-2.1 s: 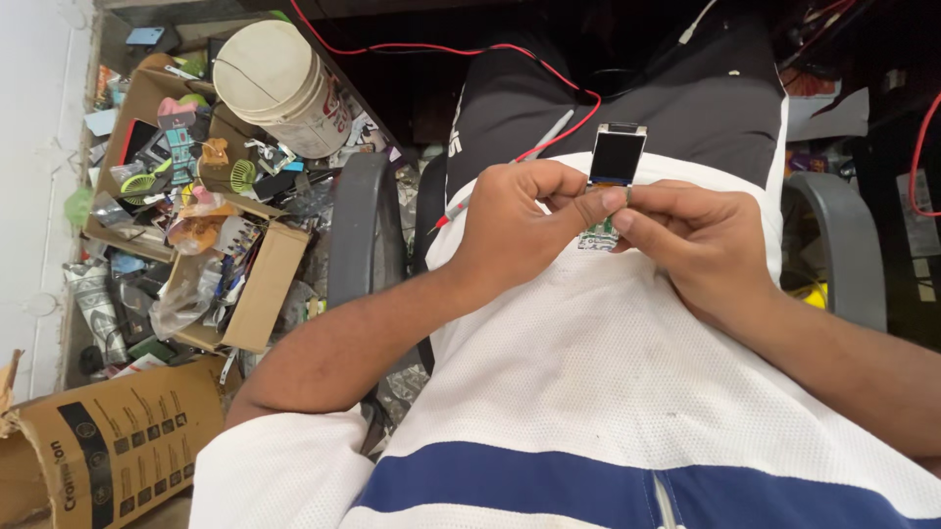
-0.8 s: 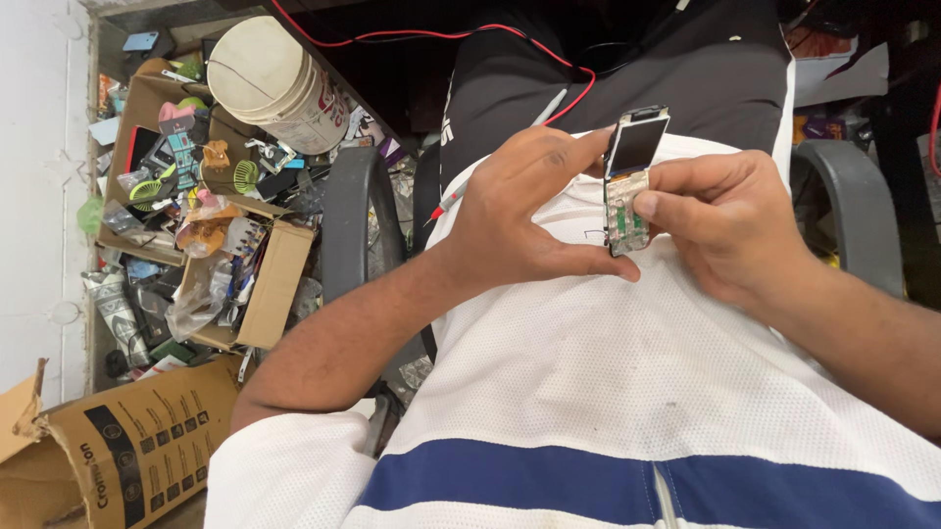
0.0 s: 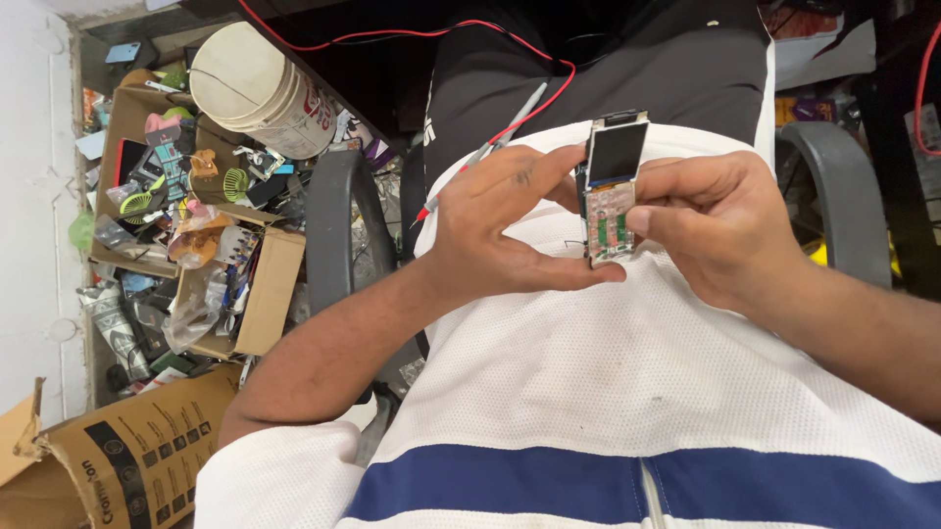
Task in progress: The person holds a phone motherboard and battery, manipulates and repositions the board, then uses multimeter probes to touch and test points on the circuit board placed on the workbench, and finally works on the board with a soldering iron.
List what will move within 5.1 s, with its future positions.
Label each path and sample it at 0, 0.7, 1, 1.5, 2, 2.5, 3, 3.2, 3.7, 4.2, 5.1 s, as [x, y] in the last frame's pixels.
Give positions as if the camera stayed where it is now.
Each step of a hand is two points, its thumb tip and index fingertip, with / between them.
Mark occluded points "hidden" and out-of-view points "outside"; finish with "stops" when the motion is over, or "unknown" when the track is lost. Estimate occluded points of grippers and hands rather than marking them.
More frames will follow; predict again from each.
phone motherboard with attached screen: [613, 187] [597, 208] [599, 210] [594, 207] [596, 203] [596, 196] [602, 191] [603, 191] [608, 187] [605, 188] [600, 188]
left hand: [619, 271]/[586, 149] [606, 285]/[579, 174] [607, 285]/[581, 176] [602, 283]/[573, 172] [603, 282]/[573, 172] [598, 270]/[579, 169] [602, 262]/[585, 166] [604, 260]/[588, 164] stops
right hand: [640, 219]/[619, 198] [624, 234]/[607, 228] [626, 235]/[608, 228] [617, 232]/[599, 226] [618, 227]/[603, 223] [617, 219]/[604, 224] [619, 212]/[609, 221] stops

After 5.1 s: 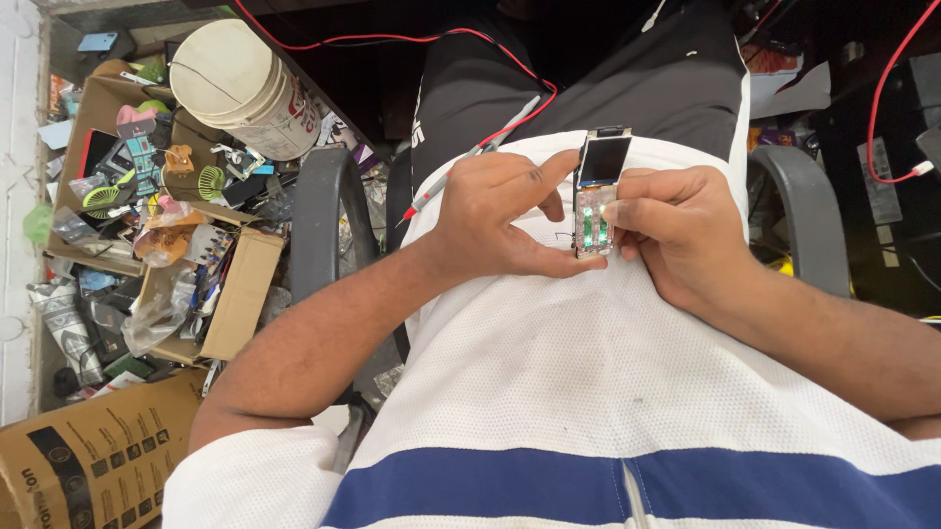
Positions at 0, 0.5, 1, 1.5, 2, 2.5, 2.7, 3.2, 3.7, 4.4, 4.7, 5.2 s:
phone motherboard with attached screen: [597, 190] [593, 189] [594, 185] [593, 182] [587, 189] [606, 214] [606, 211] stops
left hand: [598, 256]/[585, 161] [600, 254]/[588, 155] [603, 253]/[587, 148] [602, 257]/[579, 149] [600, 258]/[577, 154] [607, 273]/[599, 181] [606, 271]/[597, 179] [608, 271]/[596, 174] [604, 269]/[595, 170] [608, 267]/[602, 161] [608, 273]/[604, 169] [609, 271]/[600, 171]
right hand: [613, 212]/[610, 223] [612, 212]/[599, 217] [618, 208]/[604, 211] [617, 204]/[596, 204] [610, 195]/[589, 208] [607, 197]/[589, 196] [625, 172]/[602, 195] [640, 167]/[607, 197] [650, 149]/[624, 156] [659, 181]/[657, 175] [660, 169]/[655, 168] [655, 162]/[644, 158]

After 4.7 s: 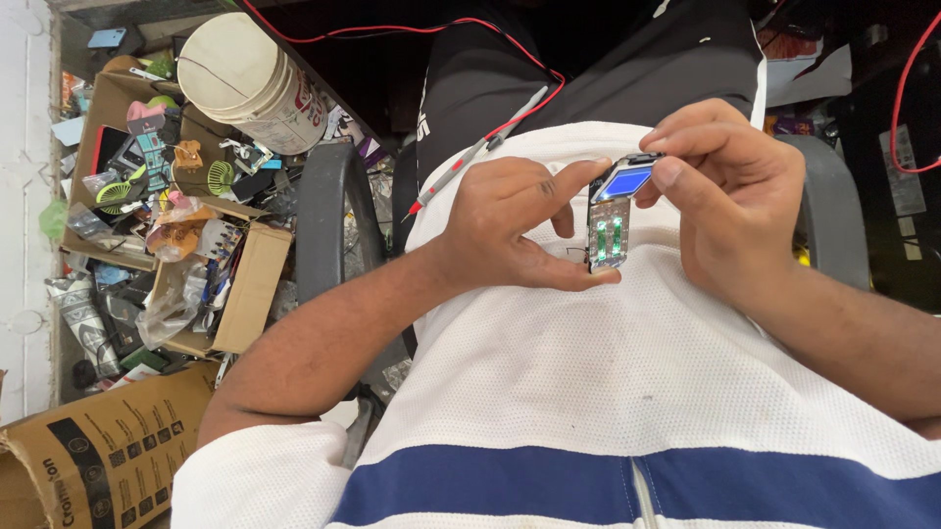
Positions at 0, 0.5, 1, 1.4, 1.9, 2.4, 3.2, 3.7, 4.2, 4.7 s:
phone motherboard with attached screen: [613, 204] [611, 202] [597, 168] [592, 159] [603, 139] [612, 95] [617, 191] [626, 269] [631, 301] [642, 306]
black phone battery: [598, 184] [597, 167] [595, 150] [574, 145] [551, 138] [520, 127] [533, 182] [567, 249] [566, 275] [571, 281]
left hand: [611, 270]/[605, 167] [612, 269]/[602, 169] [592, 206]/[584, 136] [598, 240]/[596, 117] [541, 128]/[543, 91] [523, 110]/[521, 69] [568, 181]/[572, 167] [596, 280]/[603, 244] [602, 309]/[613, 272] [606, 320]/[615, 280]
right hand: [664, 165]/[659, 164] [659, 158]/[648, 154] [588, 217]/[588, 157] [593, 188]/[574, 166] [609, 156]/[565, 116] [614, 93]/[579, 91] [641, 224]/[648, 136] [658, 288]/[675, 196] [662, 317]/[671, 211] [671, 328]/[672, 221]

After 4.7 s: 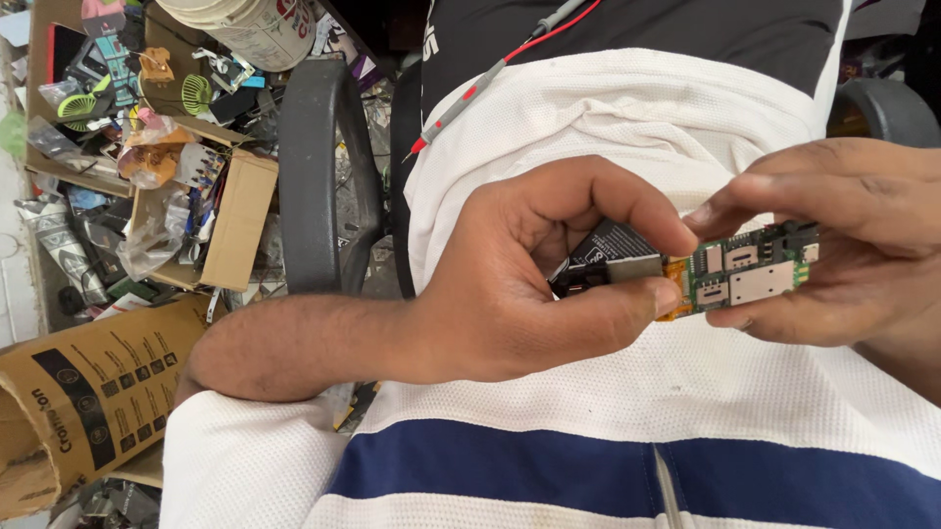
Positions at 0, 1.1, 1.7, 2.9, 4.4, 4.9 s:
phone motherboard with attached screen: [688, 282] [677, 289] [680, 288] [686, 281] [673, 268] [504, 162]
black phone battery: [606, 248] [591, 257] [595, 254] [602, 248] [590, 238] hidden
left hand: [647, 301]/[662, 250] [644, 314]/[656, 258] [646, 309]/[659, 258] [653, 304]/[658, 262] [643, 282]/[648, 250] [464, 150]/[465, 112]
right hand: [712, 305]/[740, 178] [689, 311]/[703, 204] [693, 314]/[709, 207] [703, 305]/[719, 210] [695, 295]/[722, 182] [611, 231]/[624, 136]

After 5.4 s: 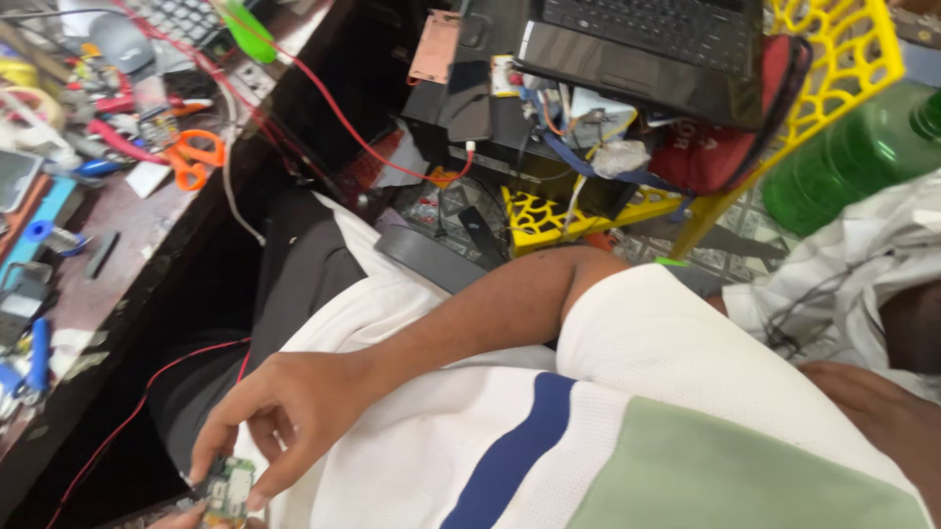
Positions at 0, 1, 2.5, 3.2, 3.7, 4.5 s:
phone motherboard with attached screen: [225, 503] [288, 438] [309, 464] stops
black phone battery: hidden [244, 471] [243, 514] [242, 517] stops
left hand: [228, 474]/[206, 462] [272, 465]/[262, 443] [276, 510]/[269, 491] [274, 513]/[271, 497] [277, 517]/[275, 500] [273, 524]/[270, 506]
right hand: [264, 503]/[215, 475] [335, 412]/[271, 382] [394, 422]/[293, 410] [400, 419]/[299, 397] [400, 426]/[298, 405] [402, 421]/[300, 405]

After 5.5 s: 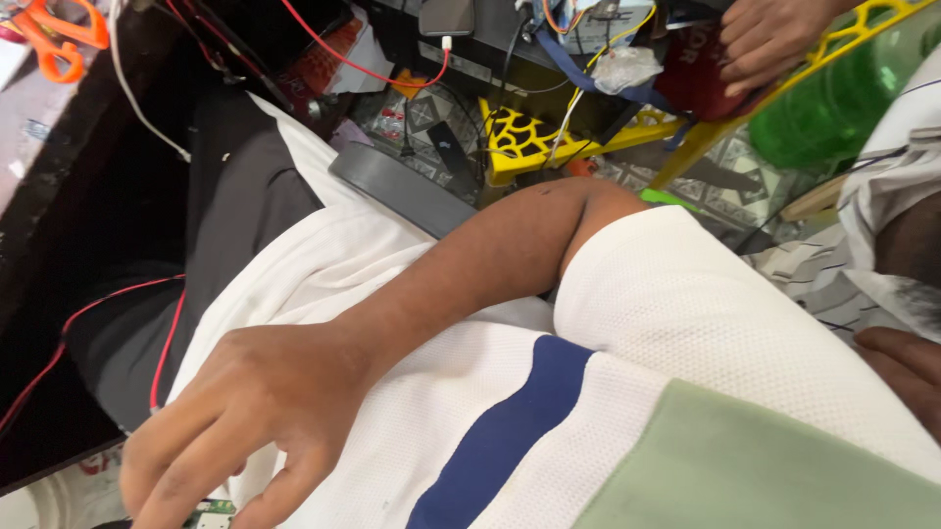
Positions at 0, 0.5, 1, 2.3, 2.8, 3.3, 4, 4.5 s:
phone motherboard with attached screen: [210, 517] outside outside [272, 450] [255, 454] [245, 466] [266, 464] [267, 450]
black phone battery: hidden hidden hidden [222, 480] [189, 490] [200, 483] [223, 479] [225, 476]
left hand: [249, 483]/[191, 464] outside outside [277, 492]/[241, 455] [243, 516]/[211, 459] [256, 495]/[224, 449] [279, 491]/[245, 446] [283, 470]/[247, 439]
right hand: outside outside outside [316, 419]/[260, 413] [323, 409]/[236, 406] [296, 451]/[232, 431] [325, 502]/[154, 474] [298, 514]/[190, 506]

